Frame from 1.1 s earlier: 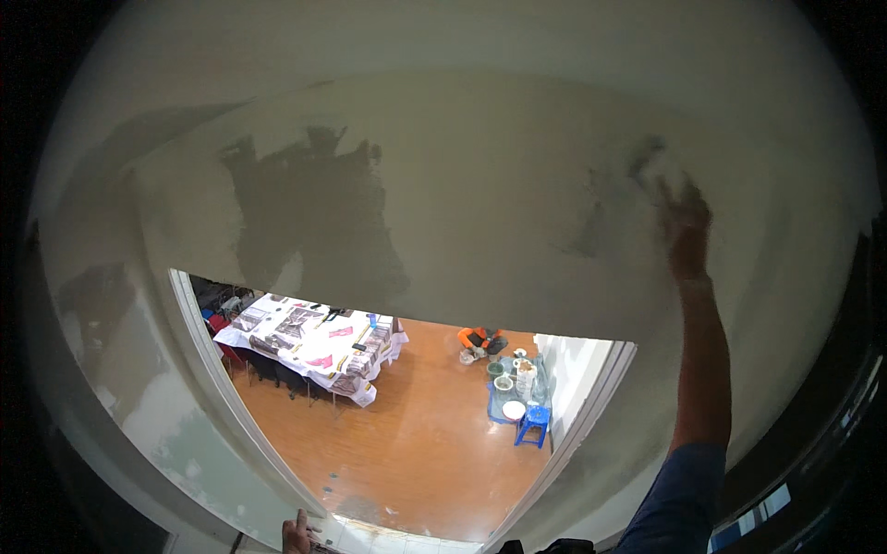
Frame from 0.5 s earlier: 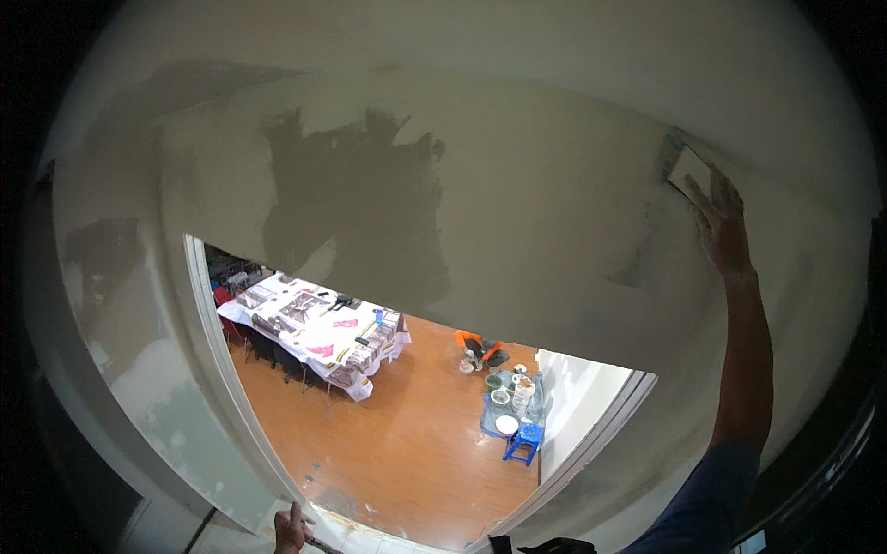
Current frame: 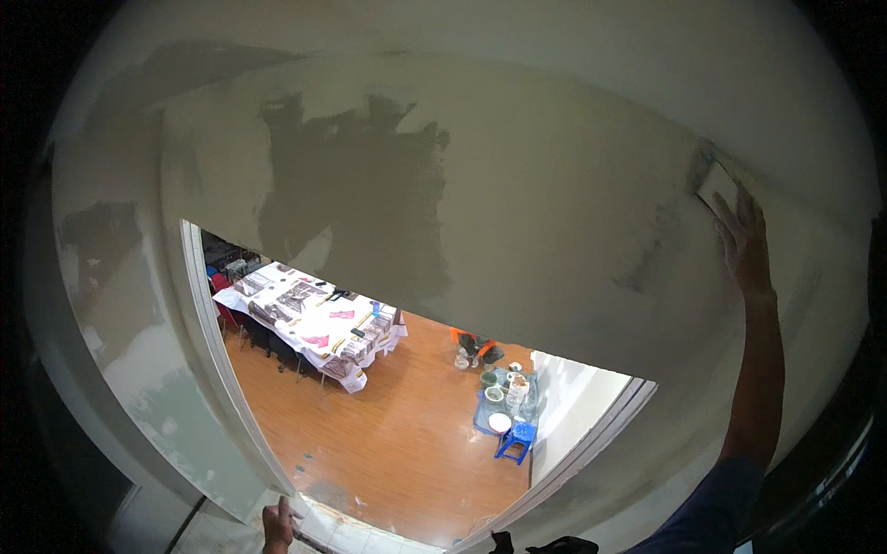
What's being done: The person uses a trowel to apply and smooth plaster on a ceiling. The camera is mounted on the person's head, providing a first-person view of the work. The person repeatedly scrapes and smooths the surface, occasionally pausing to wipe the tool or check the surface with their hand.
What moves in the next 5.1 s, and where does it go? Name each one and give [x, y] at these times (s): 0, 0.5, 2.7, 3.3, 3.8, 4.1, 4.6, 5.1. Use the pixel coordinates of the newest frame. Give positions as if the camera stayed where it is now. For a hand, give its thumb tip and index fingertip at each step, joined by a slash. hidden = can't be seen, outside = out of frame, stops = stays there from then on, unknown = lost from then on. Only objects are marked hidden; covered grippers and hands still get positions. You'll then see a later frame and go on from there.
flat white plastering trowel: [717, 187] [666, 169] [529, 250] [586, 138] [524, 265] [563, 205] [505, 261] [568, 147]
right hand: [724, 223]/[717, 192] [667, 210]/[663, 179] [587, 251]/[567, 225] [596, 188]/[596, 151] [552, 296]/[536, 271] [581, 247]/[579, 215] [546, 279]/[520, 259] [584, 199]/[575, 159]

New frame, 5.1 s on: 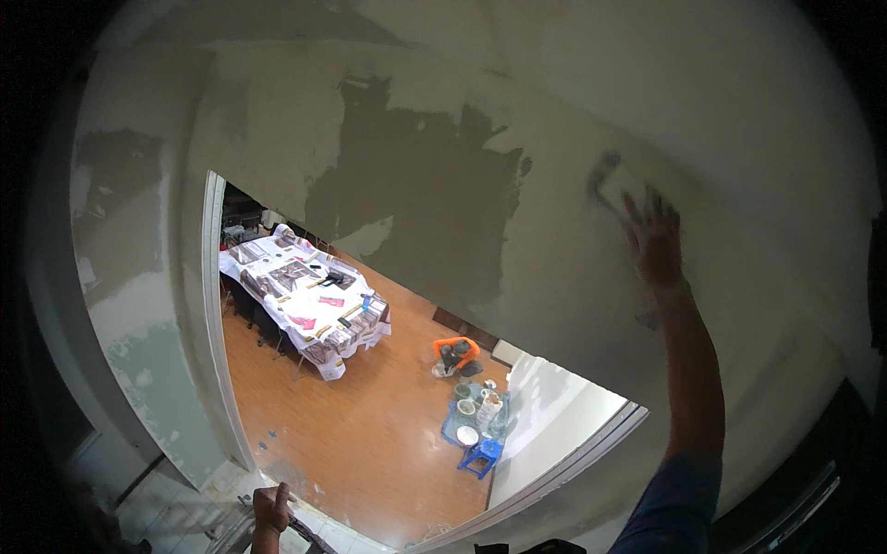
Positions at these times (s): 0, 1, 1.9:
flat white plastering trowel: [619, 187] [492, 303] [629, 194]
right hand: [624, 233]/[624, 199] [512, 323]/[492, 306] [618, 222]/[626, 192]

